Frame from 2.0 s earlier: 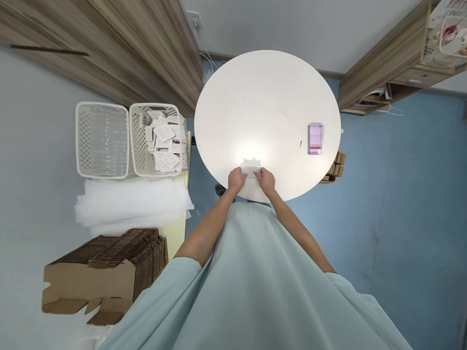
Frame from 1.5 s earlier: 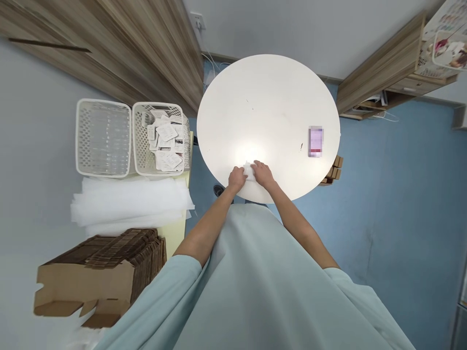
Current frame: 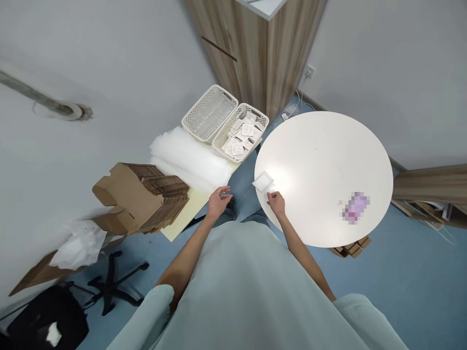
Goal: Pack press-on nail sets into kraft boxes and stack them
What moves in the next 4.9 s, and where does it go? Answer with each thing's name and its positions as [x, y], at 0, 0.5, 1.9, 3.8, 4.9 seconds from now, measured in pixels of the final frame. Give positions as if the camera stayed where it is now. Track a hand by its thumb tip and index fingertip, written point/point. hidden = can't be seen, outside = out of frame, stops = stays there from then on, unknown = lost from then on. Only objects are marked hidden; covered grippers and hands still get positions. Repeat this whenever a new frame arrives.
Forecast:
kraft cardboard mailer box: [128, 195] [128, 195] [127, 199] [299, 196] [300, 195]
left hand: [231, 196]/[229, 189] [172, 207]/[171, 199] [143, 216]/[154, 213] [280, 212]/[291, 208] [280, 205]/[286, 192]
right hand: [268, 193]/[270, 197] [232, 206]/[237, 209] [165, 220]/[164, 215] unknown

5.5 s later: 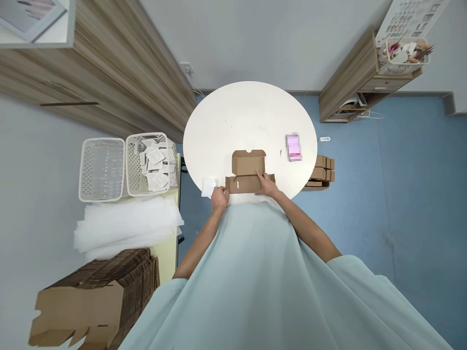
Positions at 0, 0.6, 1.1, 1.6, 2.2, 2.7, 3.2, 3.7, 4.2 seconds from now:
left hand: [227, 190]/[226, 188] [237, 188]/[236, 185] [237, 186]/[234, 175] [245, 196]/[236, 174] [243, 196]/[237, 176] [243, 196]/[238, 177] [244, 198]/[238, 178] [243, 198]/[234, 178] [214, 189]/[204, 188]
right hand: [255, 194]/[256, 170] [255, 196]/[255, 169] [255, 195]/[255, 169] [256, 195]/[255, 169] [259, 191]/[262, 169] [269, 185]/[269, 185] [266, 184]/[265, 185] [265, 184]/[267, 187] [266, 184]/[268, 189]

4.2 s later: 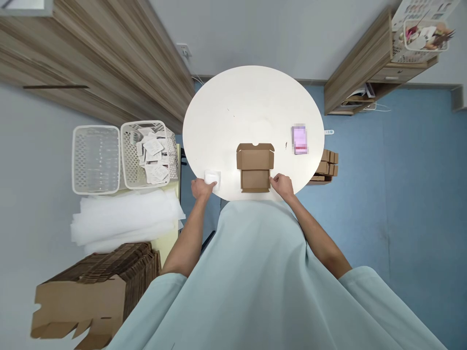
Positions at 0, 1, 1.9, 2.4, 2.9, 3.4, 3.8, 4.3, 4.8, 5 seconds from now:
white foam-wrapped nail set: [212, 180] [256, 179] [259, 177] [263, 171] [263, 171] hidden hidden hidden hidden hidden
left hand: [216, 182]/[205, 181] [252, 180]/[245, 181] [249, 178]/[248, 179] [245, 157]/[233, 144] [245, 159]/[236, 144] [247, 186]/[246, 167] [247, 185]/[246, 167] [245, 175]/[245, 174] [243, 174]/[245, 165] [243, 174]/[246, 167]
right hand: [271, 178]/[272, 183] [260, 179]/[260, 180] [263, 176]/[262, 179] [268, 154]/[274, 150] [269, 158]/[273, 146] [269, 182]/[271, 165] [271, 182]/[269, 166] [271, 175]/[270, 176] [270, 171]/[272, 172] [271, 172]/[272, 166]

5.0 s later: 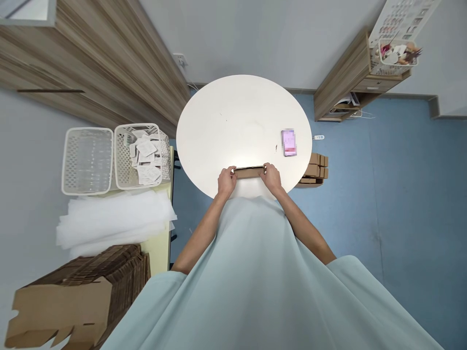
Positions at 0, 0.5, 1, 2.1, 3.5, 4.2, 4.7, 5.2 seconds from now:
kraft cardboard mailer box: [250, 173] [249, 173] [248, 176] [249, 178] [251, 189] [276, 214] [312, 210] [351, 183]
left hand: [235, 175]/[237, 168] [234, 176]/[236, 168] [231, 176]/[235, 169] [238, 180]/[235, 176] [241, 195]/[239, 194] [263, 219]/[259, 217] [301, 213]/[295, 209] [343, 187]/[336, 183]
right hand: [261, 173]/[262, 168] [266, 174]/[261, 168] [263, 179]/[261, 175] [263, 181]/[263, 175] [264, 197]/[262, 192] [287, 225]/[291, 223] [324, 225]/[322, 223] [367, 192]/[362, 194]

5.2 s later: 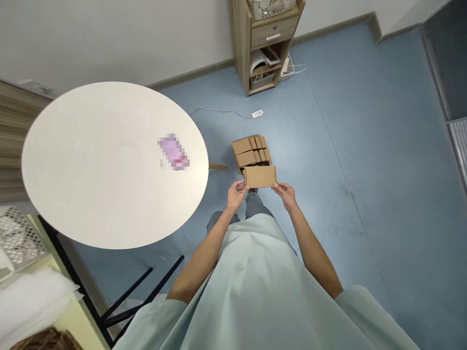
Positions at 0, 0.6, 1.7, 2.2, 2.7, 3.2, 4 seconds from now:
kraft cardboard mailer box: [260, 177] [263, 144] [259, 142] stops
left hand: [250, 186]/[244, 182] [252, 154]/[251, 152] [251, 155]/[251, 154] [247, 159]/[247, 162] [209, 198]/[211, 196] [122, 332]/[133, 315] outside
right hand: [274, 183]/[277, 184] [274, 147]/[277, 150] [267, 143]/[270, 144] [266, 152]/[266, 155] [233, 178]/[235, 175] [152, 287]/[162, 268] outside/[23, 344]

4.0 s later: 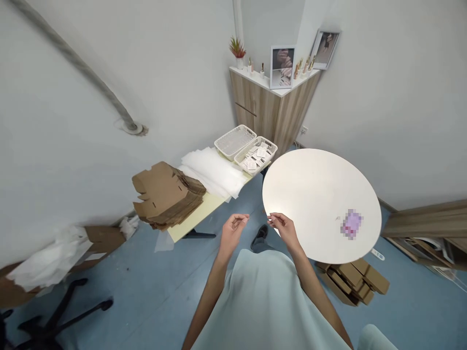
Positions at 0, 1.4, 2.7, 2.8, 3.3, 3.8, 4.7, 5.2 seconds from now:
card of teal press-on nails: hidden hidden [292, 175] [291, 177] [289, 171] [279, 160] [289, 163] [291, 161]
card of purple press-on nails: hidden hidden [299, 165] [298, 166] [296, 155] [252, 146] stops
left hand: [246, 218]/[244, 220] [252, 169]/[253, 163] [290, 165]/[289, 161] [295, 166]/[293, 166] [293, 156]/[287, 158] [255, 142]/[249, 140] [288, 151]/[295, 161] [292, 162]/[293, 160]
right hand: [272, 215]/[269, 215] [268, 177]/[268, 182] [299, 171]/[296, 180] [299, 172]/[296, 181] [290, 173]/[292, 176] [279, 161]/[281, 167] [291, 163]/[287, 174] [284, 165]/[287, 170]

